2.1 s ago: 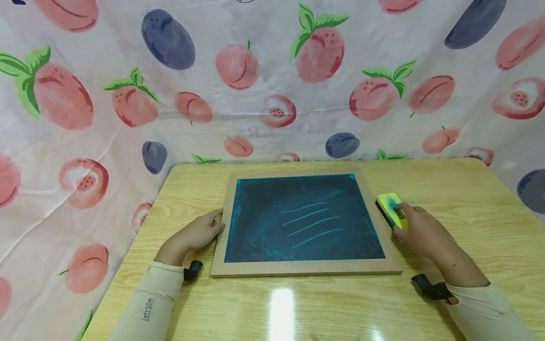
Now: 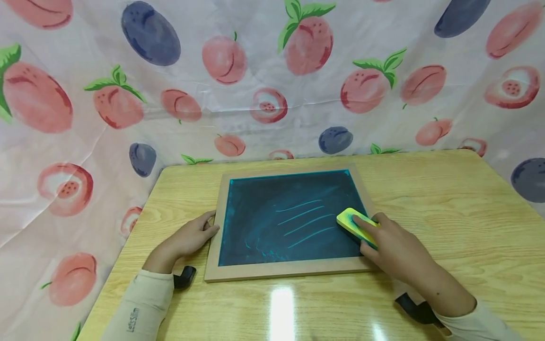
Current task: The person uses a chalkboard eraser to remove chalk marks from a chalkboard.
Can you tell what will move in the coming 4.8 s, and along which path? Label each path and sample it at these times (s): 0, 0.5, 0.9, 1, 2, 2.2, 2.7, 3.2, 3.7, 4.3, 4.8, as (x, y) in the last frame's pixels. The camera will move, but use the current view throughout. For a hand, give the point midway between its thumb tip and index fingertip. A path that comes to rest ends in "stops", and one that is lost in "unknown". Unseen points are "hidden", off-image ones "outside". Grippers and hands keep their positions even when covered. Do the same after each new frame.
yellow-green chalkboard eraser: (359, 226) (329, 241) (334, 239) (338, 236) (357, 226) (350, 229) (315, 241) (295, 246) (322, 236) (345, 225) (335, 230)
right hand: (357, 231) (330, 247) (334, 245) (338, 243) (356, 232) (347, 236) (314, 249) (296, 255) (321, 243) (344, 230) (334, 237)

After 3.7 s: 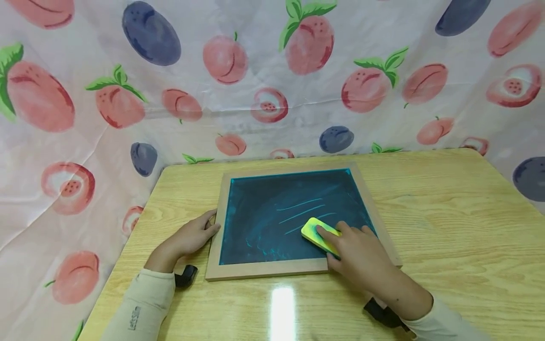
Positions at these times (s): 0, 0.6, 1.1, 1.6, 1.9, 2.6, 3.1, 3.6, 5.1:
yellow-green chalkboard eraser: (323, 236) (346, 225) (336, 230) (316, 244) (318, 243) (351, 218) (352, 216) (330, 224) (348, 212)
right hand: (322, 243) (345, 230) (335, 237) (316, 253) (317, 251) (350, 222) (350, 222) (329, 232) (347, 217)

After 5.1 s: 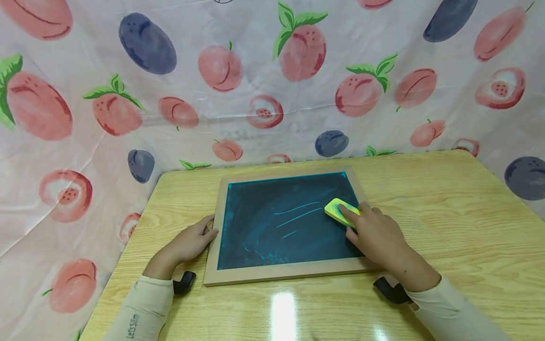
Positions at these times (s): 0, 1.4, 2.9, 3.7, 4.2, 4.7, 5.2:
yellow-green chalkboard eraser: (344, 214) (294, 235) (339, 209) (308, 224) (295, 231) (319, 212) (321, 211)
right hand: (343, 219) (295, 242) (340, 214) (309, 230) (296, 239) (316, 221) (320, 221)

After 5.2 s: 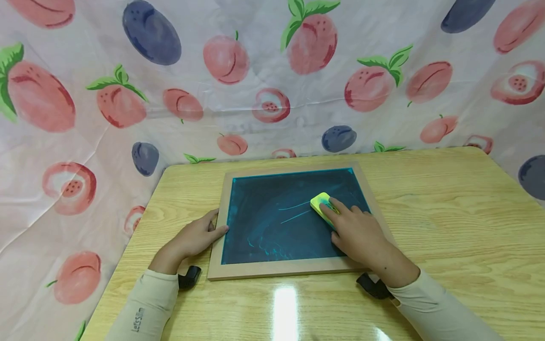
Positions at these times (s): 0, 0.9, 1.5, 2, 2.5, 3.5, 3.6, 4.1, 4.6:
yellow-green chalkboard eraser: (327, 208) (301, 220) (283, 236) (314, 215) (326, 210) (287, 238) (288, 237) (309, 217) (321, 209)
right hand: (326, 219) (304, 232) (289, 247) (320, 225) (330, 218) (290, 250) (292, 248) (315, 227) (326, 217)

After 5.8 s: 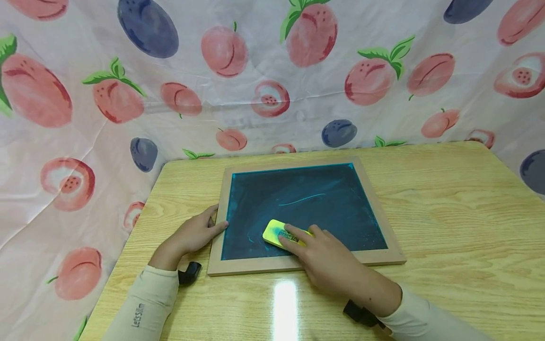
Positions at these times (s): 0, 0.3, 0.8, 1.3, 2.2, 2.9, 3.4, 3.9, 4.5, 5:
yellow-green chalkboard eraser: (284, 236) (288, 230) (319, 206) (342, 194) (304, 209) (284, 220) (330, 196) (326, 197) (291, 210) (271, 228)
right hand: (287, 247) (294, 240) (323, 214) (346, 201) (307, 217) (288, 228) (331, 204) (328, 204) (295, 219) (276, 237)

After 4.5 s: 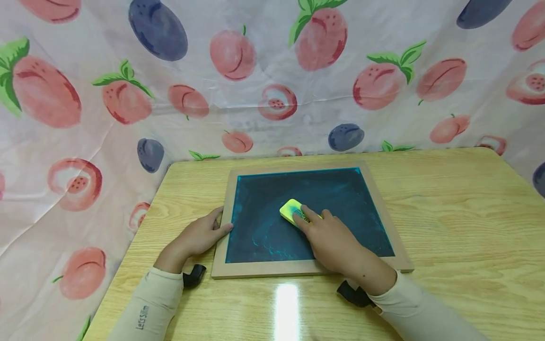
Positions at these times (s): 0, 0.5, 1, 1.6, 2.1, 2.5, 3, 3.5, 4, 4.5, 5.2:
yellow-green chalkboard eraser: (297, 214) (277, 232) (307, 206) (320, 199) (290, 218) (288, 223) (313, 208) (323, 205) (339, 194) (364, 187) (397, 187)
right hand: (301, 224) (281, 241) (309, 215) (321, 206) (296, 227) (293, 229) (316, 215) (324, 213) (339, 204) (366, 193) (400, 192)

